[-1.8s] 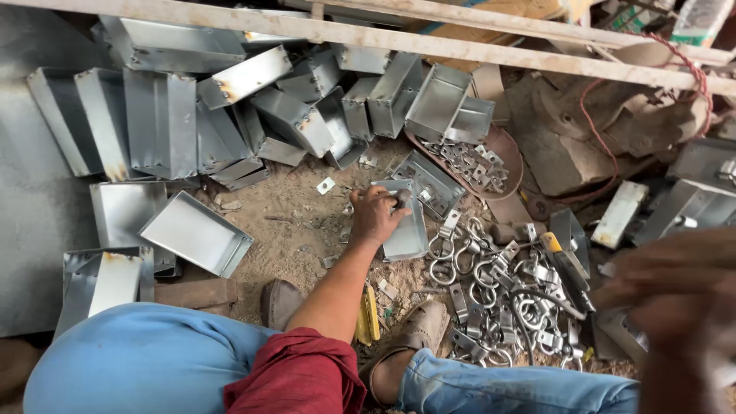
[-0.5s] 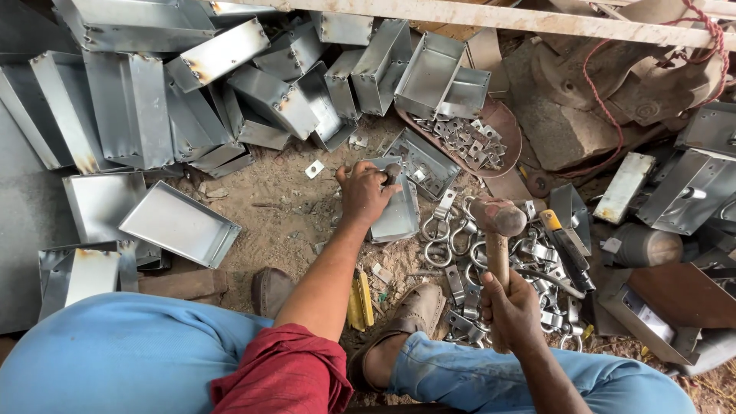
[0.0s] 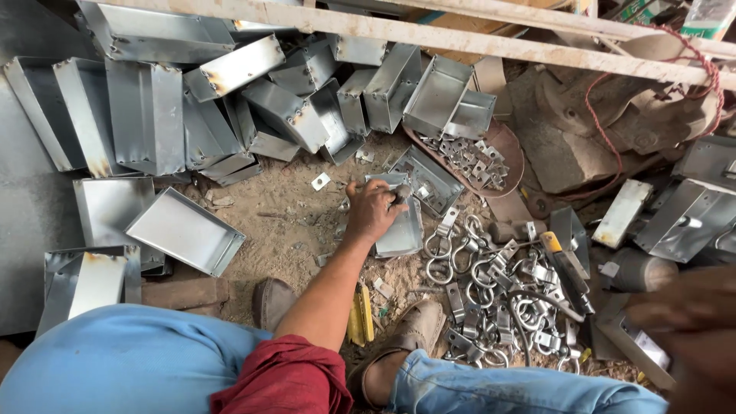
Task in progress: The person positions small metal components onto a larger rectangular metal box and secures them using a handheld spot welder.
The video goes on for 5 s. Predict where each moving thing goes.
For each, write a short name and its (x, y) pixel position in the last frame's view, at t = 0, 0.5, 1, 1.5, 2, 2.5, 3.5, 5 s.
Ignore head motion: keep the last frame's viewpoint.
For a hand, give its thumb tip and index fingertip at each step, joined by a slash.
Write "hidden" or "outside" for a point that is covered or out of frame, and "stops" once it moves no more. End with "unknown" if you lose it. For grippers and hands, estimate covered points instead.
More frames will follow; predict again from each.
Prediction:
wooden-handled hammer: (471, 247) (441, 216) (659, 210) (517, 191) (545, 221) (685, 210) (659, 203) (460, 290)
dark steel chisel: (399, 195) (393, 203) (395, 190) (402, 199) (385, 178) (399, 191) (393, 189) (284, 207)
left hand: (407, 210)/(396, 198) (404, 215)/(391, 205) (406, 206)/(393, 196) (410, 210)/(399, 200) (400, 188)/(387, 182) (408, 207)/(396, 195) (403, 204)/(390, 194) (372, 213)/(367, 214)
right hand: (606, 254)/(587, 272) (437, 240)/(445, 269) (613, 269)/(604, 274) (459, 240)/(464, 259) (544, 257)/(539, 274) (498, 219)/(502, 242) (495, 215)/(498, 239) (480, 309)/(494, 297)

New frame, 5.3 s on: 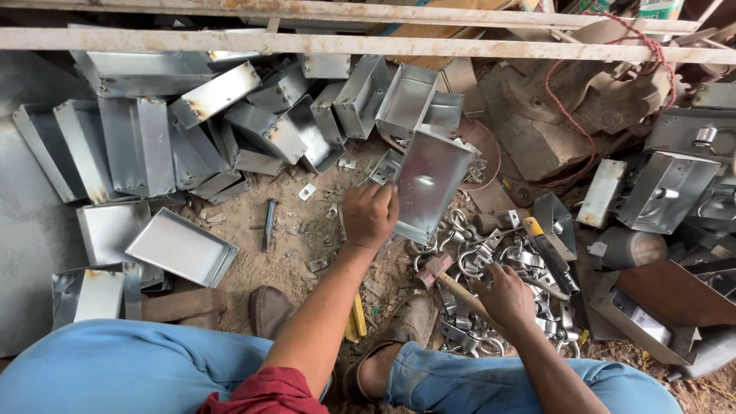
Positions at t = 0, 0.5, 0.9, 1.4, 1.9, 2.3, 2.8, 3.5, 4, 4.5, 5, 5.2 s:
wooden-handled hammer: (453, 286) (456, 288) (459, 288) (459, 289) (453, 285) (453, 283) (449, 276) (483, 255) (548, 218) (623, 196) (447, 195) (438, 174)
dark steel chisel: (269, 224) (269, 224) (269, 224) (269, 224) (269, 224) (271, 216) (276, 196) (381, 199) stops
rectangular sheet-metal box with slot: (430, 184) (408, 181) (388, 176) (377, 218) stops
left hand: (390, 188)/(389, 192) (412, 188)/(422, 195) (403, 189)/(413, 199) (357, 223)/(353, 231) (359, 213)/(349, 234) (283, 217)/(273, 213) (283, 200)/(280, 197) (386, 204)/(381, 197) (391, 211)/(382, 202) stops
right hand: (472, 282)/(488, 271) (468, 282)/(482, 275) (468, 283)/(480, 278) (460, 305)/(472, 284) (464, 305)/(466, 287) (466, 304)/(469, 287) (465, 295)/(470, 288) (479, 278)/(484, 289) (549, 249)/(541, 252) (469, 204)/(472, 216) (455, 217)/(456, 241) (436, 204)/(444, 222)

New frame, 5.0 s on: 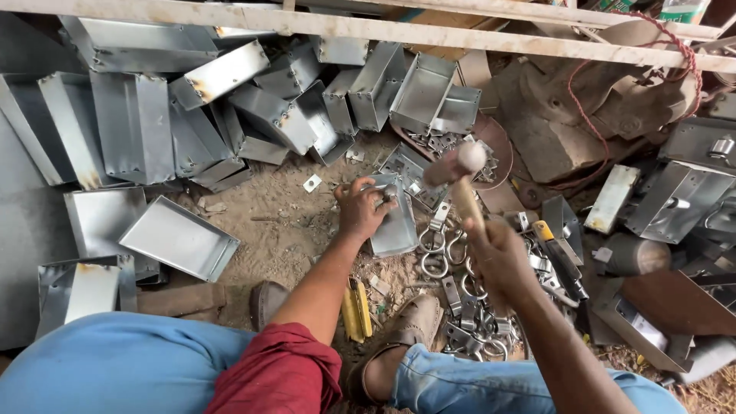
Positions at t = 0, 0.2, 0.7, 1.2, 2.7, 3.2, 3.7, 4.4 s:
wooden-handled hammer: (467, 201) (459, 179) (471, 263) (440, 297) (463, 338) (463, 338) (463, 338) (431, 303)
dark steel chisel: (386, 195) (386, 197) (377, 184) hidden (243, 253) stops
metal ring with hasp tab: hidden hidden hidden hidden (471, 260) (493, 270) (480, 261) (375, 211)
left hand: (396, 208)/(385, 196) (395, 208)/(384, 197) (388, 185)/(380, 181) (271, 226)/(264, 223) (477, 270)/(455, 262) (512, 267)/(486, 266) (481, 254)/(461, 243) (371, 178)/(353, 188)
right hand: (467, 222)/(466, 246) (448, 207)/(454, 225) (474, 283)/(490, 294) (457, 312)/(457, 298) (504, 247)/(492, 247) (484, 276)/(474, 267) (479, 279)/(484, 291) (439, 322)/(442, 300)

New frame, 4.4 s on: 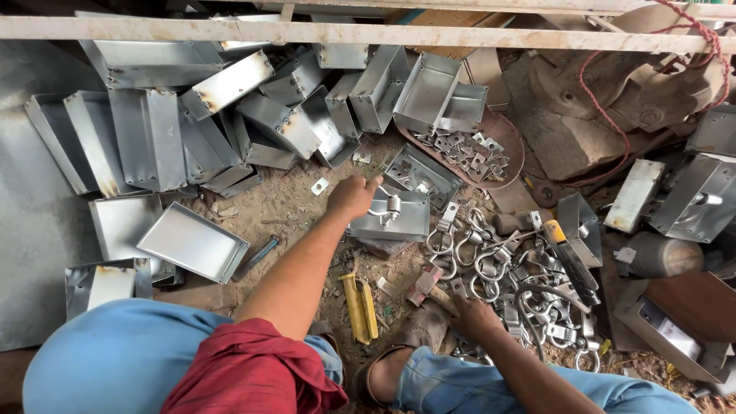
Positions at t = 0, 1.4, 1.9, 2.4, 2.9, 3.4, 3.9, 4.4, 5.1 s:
wooden-handled hammer: (443, 300) (424, 192) (421, 204) (418, 196) (411, 195) (447, 239) (430, 293) (417, 302) (419, 312)
left hand: (380, 176)/(364, 186) (376, 173)/(369, 190) (380, 178)/(372, 189) (380, 180)/(371, 192) (374, 184)/(369, 190) (367, 191)/(351, 193) (365, 197)/(352, 195) (367, 208)/(358, 200) (372, 204)/(368, 199)
right hand: (453, 319)/(456, 297) (437, 211)/(439, 232) (427, 223)/(433, 240) (423, 215)/(429, 241) (413, 212)/(420, 237) (454, 255)/(465, 277) (432, 303)/(447, 307) (422, 314)/(435, 305) (407, 272)/(440, 206)

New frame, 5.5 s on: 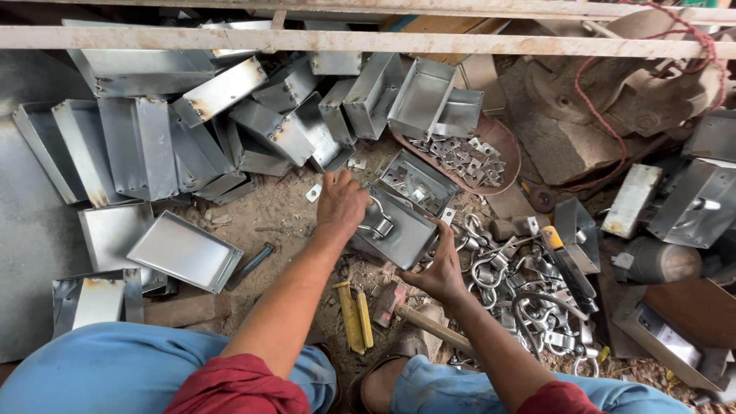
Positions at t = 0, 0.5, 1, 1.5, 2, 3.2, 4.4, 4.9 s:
wooden-handled hammer: (423, 323) (423, 323) (423, 323) (423, 323) (423, 323) (410, 317) (414, 247) (411, 243)
rectangular sheet-metal box with slot: (391, 228) (386, 238) (380, 234) (379, 231) (398, 234) (357, 230) stops
metal ring with hasp tab: (377, 221) (374, 227) (366, 217) (384, 237) (407, 246) (383, 220) (381, 229) (382, 230)
left hand: (359, 201)/(356, 204) (356, 197)/(354, 209) (393, 238)/(356, 217) (423, 289)/(372, 228) (422, 273)/(407, 258) (308, 205)/(329, 227) (314, 206)/(335, 229) (316, 208)/(336, 232)
right hand: (401, 274)/(436, 219) (387, 295)/(434, 233) (381, 296)/(434, 233) (399, 285)/(436, 235) (401, 276)/(435, 235) (412, 328)/(422, 312) (424, 231)/(414, 259) (418, 234)/(410, 263)

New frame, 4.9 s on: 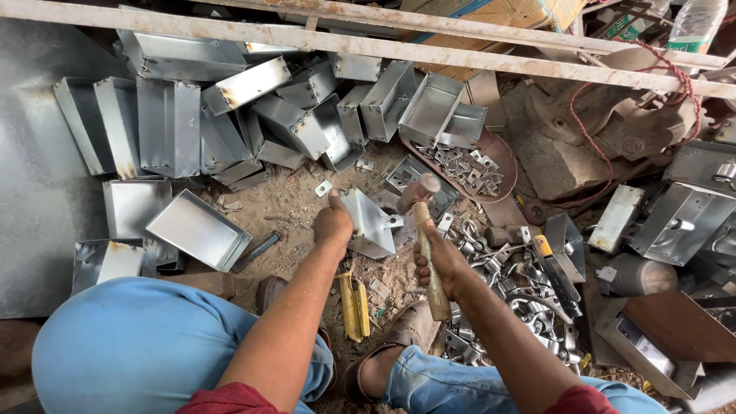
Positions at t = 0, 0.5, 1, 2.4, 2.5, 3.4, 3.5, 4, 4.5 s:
wooden-handled hammer: (424, 229) (428, 237) (413, 301) (417, 312) stops
rectangular sheet-metal box with slot: (367, 224) (367, 225) (368, 211) (377, 201) stops
metal ring with hasp tab: (392, 222) (393, 224) (392, 206) (402, 203) stops
yellow and black welding electrode holder: (554, 273) (554, 273) (554, 273) (545, 245) (498, 249) (444, 249) (441, 252) (447, 249) (442, 253)
left hand: (332, 195)/(348, 221) (336, 193)/(354, 222) (332, 186)/(347, 208) (352, 173)/(360, 197) (350, 171)/(359, 195) (347, 170)/(360, 201) stops
right hand: (428, 226)/(417, 253) (431, 243)/(427, 266) (416, 319)/(428, 313) (529, 270)/(533, 252) (469, 279)/(495, 255) (419, 279)/(456, 245) (420, 281)/(453, 246) (421, 284)/(450, 254) (420, 280)/(454, 245)

